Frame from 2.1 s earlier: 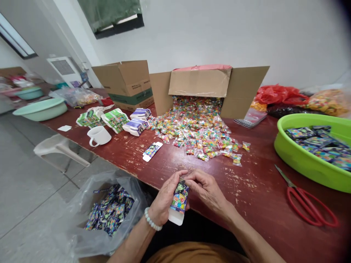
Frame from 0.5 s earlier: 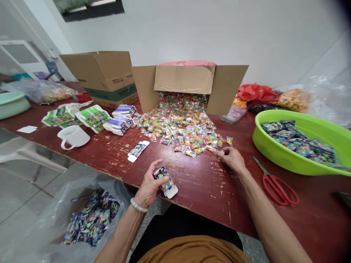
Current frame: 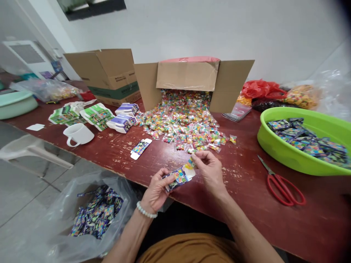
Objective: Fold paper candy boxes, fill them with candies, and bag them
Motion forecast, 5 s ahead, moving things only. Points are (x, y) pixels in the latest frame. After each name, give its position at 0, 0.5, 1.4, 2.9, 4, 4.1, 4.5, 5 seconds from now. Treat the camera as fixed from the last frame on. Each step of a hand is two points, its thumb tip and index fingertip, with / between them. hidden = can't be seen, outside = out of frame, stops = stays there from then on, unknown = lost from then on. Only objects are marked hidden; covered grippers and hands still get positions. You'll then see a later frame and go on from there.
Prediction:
dark colorful paper candy box: (178, 178) (185, 190) (177, 188) (161, 189) hidden hidden hidden hidden
dark colorful paper candy box: (141, 148) (141, 148) (141, 148) (141, 148) (139, 142) (140, 143) (169, 169) (174, 174)
left hand: (177, 177)/(169, 173) (187, 191)/(185, 183) (176, 171)/(184, 176) (159, 177)/(161, 170) (141, 149)/(135, 144) (143, 151)/(138, 145) (171, 175)/(169, 163) (179, 181)/(174, 174)
right hand: (194, 155)/(197, 156) (193, 162)/(195, 163) (187, 172)/(182, 167) (161, 205)/(157, 177) (179, 178)/(177, 168) (178, 176)/(177, 166) (176, 166)/(177, 160) (180, 169)/(182, 168)

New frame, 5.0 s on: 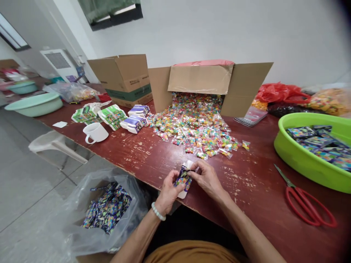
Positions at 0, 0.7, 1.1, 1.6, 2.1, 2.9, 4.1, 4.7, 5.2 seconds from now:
dark colorful paper candy box: (184, 178) (183, 187) (186, 184) (181, 187) (184, 181) (189, 188) (188, 191) (188, 184) (186, 188)
dark colorful paper candy box: (182, 181) (178, 190) (167, 170) (163, 168) stops
left hand: (188, 185)/(183, 177) (185, 173)/(195, 183) (172, 162)/(169, 152) (188, 203)/(188, 200) (193, 192)/(192, 188) (189, 182)/(185, 170) (182, 168)/(197, 171) (191, 175)/(190, 169) (189, 181)/(184, 176)
right hand: (189, 172)/(192, 172) (192, 179)/(195, 182) (197, 177)/(199, 181) (194, 190)/(191, 182) (191, 194)/(188, 160) (194, 174)/(192, 170) (191, 175)/(192, 176) (207, 160)/(204, 155) (212, 156)/(212, 153)

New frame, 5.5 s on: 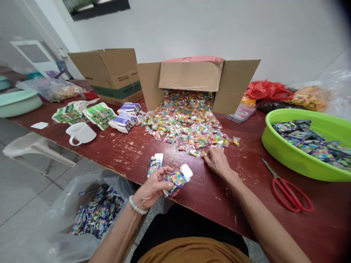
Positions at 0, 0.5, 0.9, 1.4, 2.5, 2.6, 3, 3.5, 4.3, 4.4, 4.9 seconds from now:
dark colorful paper candy box: (176, 180) (180, 183) (182, 185) (181, 185) (179, 189) (178, 190) (179, 192) (178, 192) (178, 193) stops
small clear candy packet: (204, 154) (190, 172) (187, 179) hidden hidden hidden hidden hidden hidden hidden hidden
left hand: (176, 185)/(172, 173) (185, 192)/(182, 179) (188, 194)/(191, 178) (188, 192)/(192, 179) (177, 167)/(188, 168) (178, 169)/(186, 169) (179, 173)/(186, 167) (177, 168)/(188, 166) (178, 174)/(185, 166) (177, 173)/(184, 166) (178, 174)/(187, 167)
right hand: (205, 155)/(207, 155) (196, 171)/(191, 173) (190, 177)/(188, 164) (190, 183)/(181, 173) (188, 173)/(183, 175) (188, 173)/(183, 172) (185, 176)/(182, 178) (182, 180)/(181, 179) (183, 183)/(182, 176) (183, 183)/(182, 176) (182, 183)/(180, 185)

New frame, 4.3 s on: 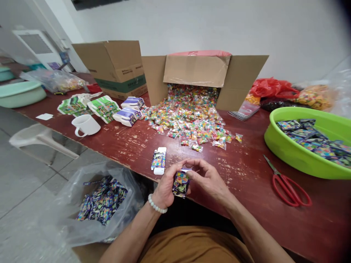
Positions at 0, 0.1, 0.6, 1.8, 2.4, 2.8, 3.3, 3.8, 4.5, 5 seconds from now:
dark colorful paper candy box: (181, 183) (181, 183) (180, 185) (103, 181) hidden hidden hidden hidden hidden hidden
dark colorful paper candy box: (159, 160) (159, 160) (159, 160) (159, 160) (165, 161) (176, 174) (179, 177) (180, 171) (183, 181) (181, 183)
left hand: (182, 165)/(188, 159) (181, 164)/(188, 158) (182, 166)/(191, 160) (119, 171)/(111, 161) (166, 160)/(162, 160) (181, 174)/(177, 174) (186, 193)/(184, 181) (190, 179)/(187, 175) (180, 169)/(181, 167) (178, 166)/(181, 167)
right hand: (187, 174)/(185, 167) (187, 174)/(185, 168) (186, 174)/(184, 176) (182, 173)/(182, 159) (185, 165)/(183, 157) (182, 167)/(183, 167) (185, 192)/(180, 180) (188, 164)/(187, 172) (187, 165)/(187, 168) (188, 168)/(185, 169)

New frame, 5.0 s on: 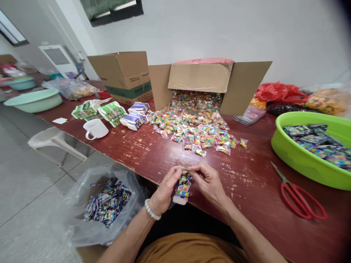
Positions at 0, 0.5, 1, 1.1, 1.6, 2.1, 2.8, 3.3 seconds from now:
dark colorful paper candy box: (183, 187) (184, 187) (184, 188) (182, 179) (176, 181) (179, 183) (179, 184) (180, 188)
small clear candy packet: (200, 152) (200, 152) (200, 152) (200, 152) (200, 153) (190, 175) hidden hidden
left hand: (181, 170)/(184, 171) (179, 166)/(194, 171) (183, 167)/(188, 165) (182, 165)/(185, 164) (177, 181)/(176, 171) (183, 187)/(183, 182) (179, 168)/(188, 173) (178, 166)/(187, 170)
right hand: (191, 172)/(188, 173) (187, 171)/(189, 174) (189, 172)/(185, 172) (196, 159)/(193, 160) (200, 156)/(203, 155) (194, 170)/(188, 169) (190, 170)/(188, 165) (186, 174)/(183, 176)

